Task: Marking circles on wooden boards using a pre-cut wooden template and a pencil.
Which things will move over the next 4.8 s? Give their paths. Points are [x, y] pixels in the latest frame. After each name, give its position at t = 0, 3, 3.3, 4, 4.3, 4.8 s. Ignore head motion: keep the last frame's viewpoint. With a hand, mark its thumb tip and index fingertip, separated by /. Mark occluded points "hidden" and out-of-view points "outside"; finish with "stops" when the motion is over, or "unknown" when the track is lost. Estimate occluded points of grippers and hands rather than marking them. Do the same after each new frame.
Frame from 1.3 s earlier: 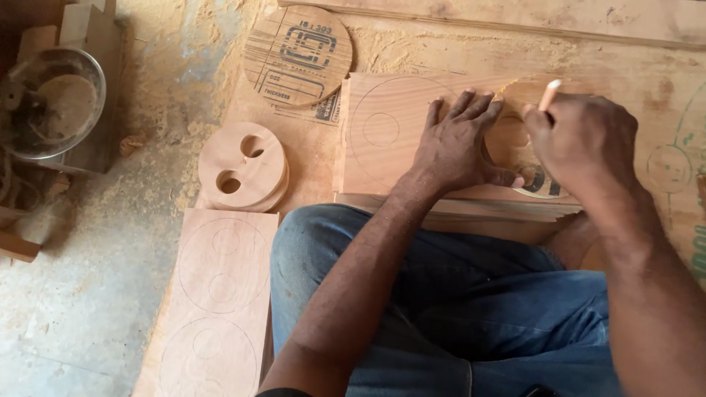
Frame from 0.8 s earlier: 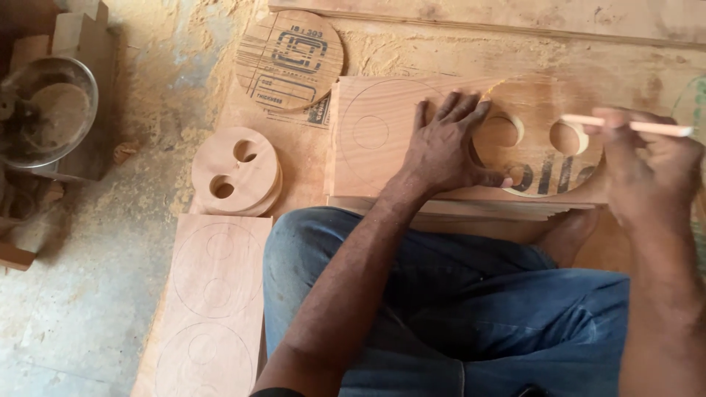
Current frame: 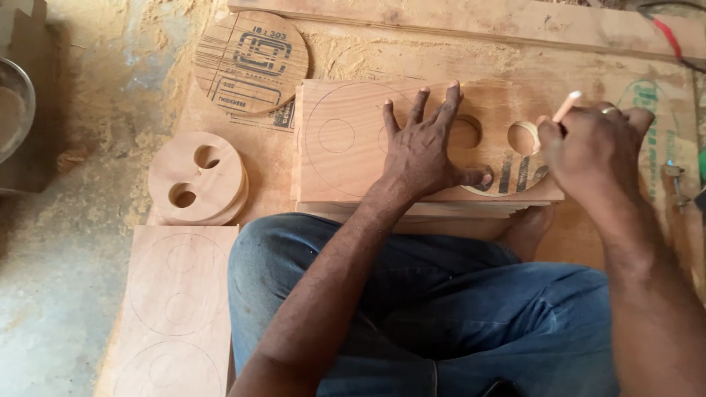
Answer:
round wooden template with two holes and black lettering: [499, 138] hidden hidden [394, 149] [377, 151] [372, 152]
orange pencil: [563, 110] hidden hidden [468, 155] [454, 154] [447, 155]
rectangular plywood board with drawn circles: [430, 141] [181, 322] [161, 349] stops
left hand: [492, 185]/[451, 83] outside outside [337, 136]/[318, 118] [323, 154]/[310, 140] [321, 161]/[312, 150]

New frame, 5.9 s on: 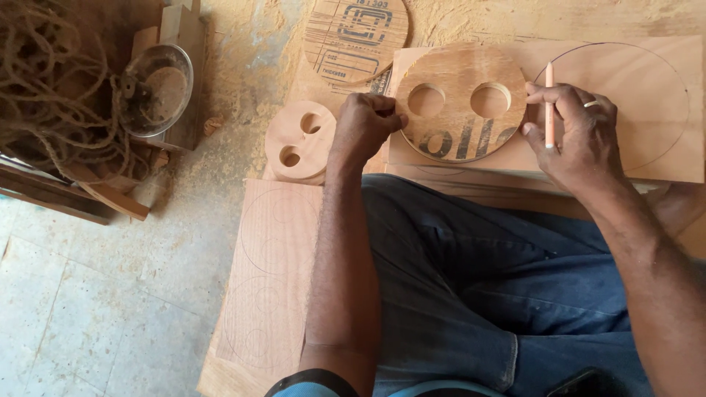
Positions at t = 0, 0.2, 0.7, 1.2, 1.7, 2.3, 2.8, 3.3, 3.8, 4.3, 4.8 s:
round wooden template with two holes and black lettering: [460, 105] [461, 104] [462, 103] [441, 111] [419, 114] [423, 109] [430, 105] [431, 103] [426, 103] [412, 109] [419, 111]
orange pencil: [549, 105] [551, 104] [554, 100] [459, 86] [404, 83] [429, 79] [465, 81] [467, 85] [468, 68] [402, 96] [407, 80]
left hand: [406, 119]/[398, 112] [407, 119]/[399, 113] [407, 118]/[394, 102] [420, 151]/[389, 79] [412, 152]/[379, 80] [411, 147]/[379, 81] [419, 149]/[380, 80] [421, 147]/[379, 79] [419, 147]/[376, 80] [418, 143]/[377, 81] [419, 140]/[378, 80]
right hand: [526, 129]/[538, 103] [527, 131]/[538, 103] [530, 126]/[539, 94] [443, 86]/[449, 88] [388, 91]/[400, 99] [412, 87]/[418, 82] [448, 84]/[456, 93] [451, 97]/[460, 88] [453, 82]/[477, 86] [394, 103]/[392, 91] [384, 94]/[396, 97]

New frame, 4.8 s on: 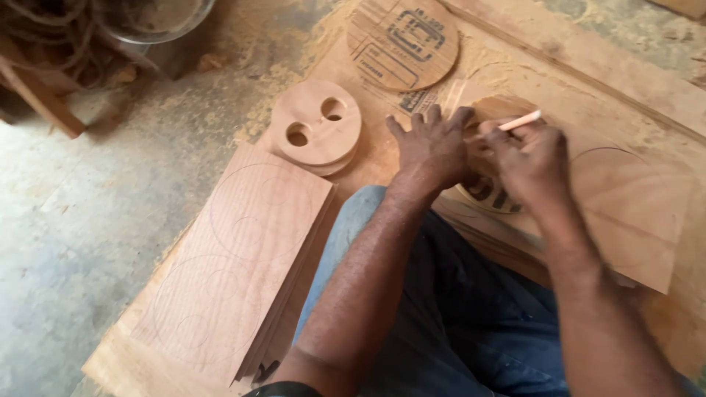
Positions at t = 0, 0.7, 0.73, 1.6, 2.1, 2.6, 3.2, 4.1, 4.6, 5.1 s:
round wooden template with two holes and black lettering: [496, 154] [515, 156] [515, 154] [612, 196] stops
orange pencil: [513, 124] [640, 193] [636, 200] [688, 238] [697, 247] stops
left hand: [484, 181]/[467, 108] [474, 204]/[485, 109] [468, 206]/[485, 111] [548, 227]/[569, 137] [549, 231]/[567, 134] [546, 229]/[565, 136] [550, 229]/[569, 132] [553, 233]/[569, 130] [551, 231]/[568, 131] [551, 227]/[569, 131]
right hand: [486, 126]/[487, 133] [627, 183]/[627, 172] [626, 192]/[627, 180] [663, 236]/[680, 213] [659, 241]/[680, 219] stops

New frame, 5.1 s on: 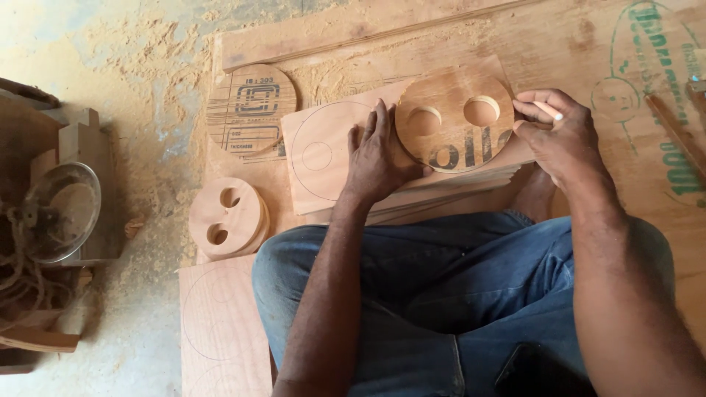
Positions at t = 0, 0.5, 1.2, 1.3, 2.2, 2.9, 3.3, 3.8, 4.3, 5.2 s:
round wooden template with two holes and black lettering: [455, 119] [454, 117] [453, 118] [453, 119] [436, 127] [424, 131] [430, 127] [436, 121] stops
orange pencil: [546, 109] [548, 106] [547, 107] [547, 108] [468, 99] [420, 92] [430, 105] [487, 91] [478, 83] [499, 73]
left hand: [431, 174]/[381, 99] [431, 173]/[382, 98] [431, 176]/[377, 99] [431, 176]/[377, 99] [439, 163]/[367, 86] [441, 168]/[368, 89] stops
right hand: [514, 125]/[518, 99] [516, 124]/[519, 98] [513, 123]/[517, 98] [513, 123]/[517, 98] [455, 94]/[455, 99] [415, 108]/[435, 118] [408, 116]/[413, 116] [473, 92]/[487, 97] [466, 97]/[486, 105] [466, 82]/[472, 85]

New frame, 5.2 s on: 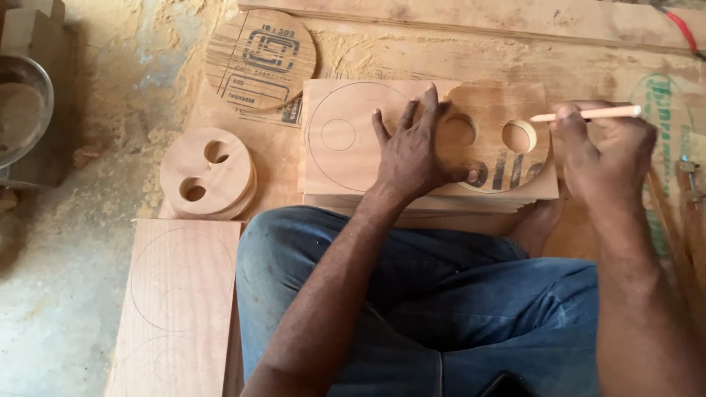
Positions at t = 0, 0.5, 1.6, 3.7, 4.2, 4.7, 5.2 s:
round wooden template with two holes and black lettering: [492, 137] [488, 140] [539, 158] hidden hidden [526, 124] [575, 137]
orange pencil: [586, 114] [487, 115] [627, 162] hidden hidden hidden [632, 167]
rectangular plywood board with drawn circles: [428, 139] [428, 139] [428, 139] [135, 324] [176, 340] stops
rectangular plywood board with drawn circles: hidden hidden hidden [365, 134] [365, 134] [365, 134] [444, 140]
left hand: [477, 179]/[431, 87] [477, 181]/[445, 99] [388, 124]/[337, 85] outside outside [157, 253]/[97, 246] [330, 77]/[307, 102]
right hand: [551, 111]/[549, 116] [459, 120]/[466, 121] [589, 161]/[612, 145] unknown

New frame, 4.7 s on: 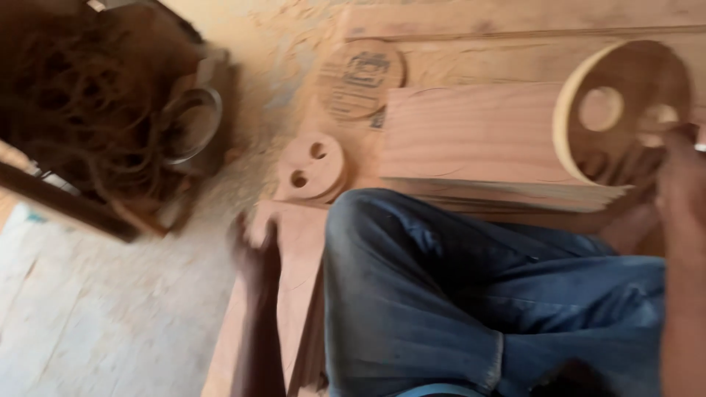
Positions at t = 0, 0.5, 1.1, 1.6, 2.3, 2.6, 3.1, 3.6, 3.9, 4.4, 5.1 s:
round wooden template with two holes and black lettering: [624, 114] [688, 121] [669, 121] [537, 150] [498, 136] [498, 135] [499, 138] [496, 137] [496, 139] [497, 141] [505, 141]
orange pencil: hidden outside outside [605, 135] [573, 136] [579, 137] [587, 141] [584, 140] [585, 140] [586, 143] [594, 143]
rectangular plywood board with drawn circles: [502, 132] [521, 138] [512, 142] [563, 160] [571, 142] stops
left hand: [275, 224]/[241, 216] [409, 88]/[393, 113] [390, 110]/[395, 135] [432, 119]/[422, 154] [452, 143]/[447, 139] [451, 145]/[443, 143] [451, 147]/[442, 136] [450, 147]/[441, 141] [448, 149]/[439, 146] [445, 145]/[441, 140] [452, 148]/[445, 136]
right hand: [665, 132]/[677, 123] outside outside [587, 135]/[601, 123] [570, 142]/[559, 121] [571, 144]/[565, 122] [579, 146]/[568, 124] [580, 144]/[568, 124] [581, 141]/[571, 121] [579, 146]/[570, 124] [588, 148]/[576, 132]

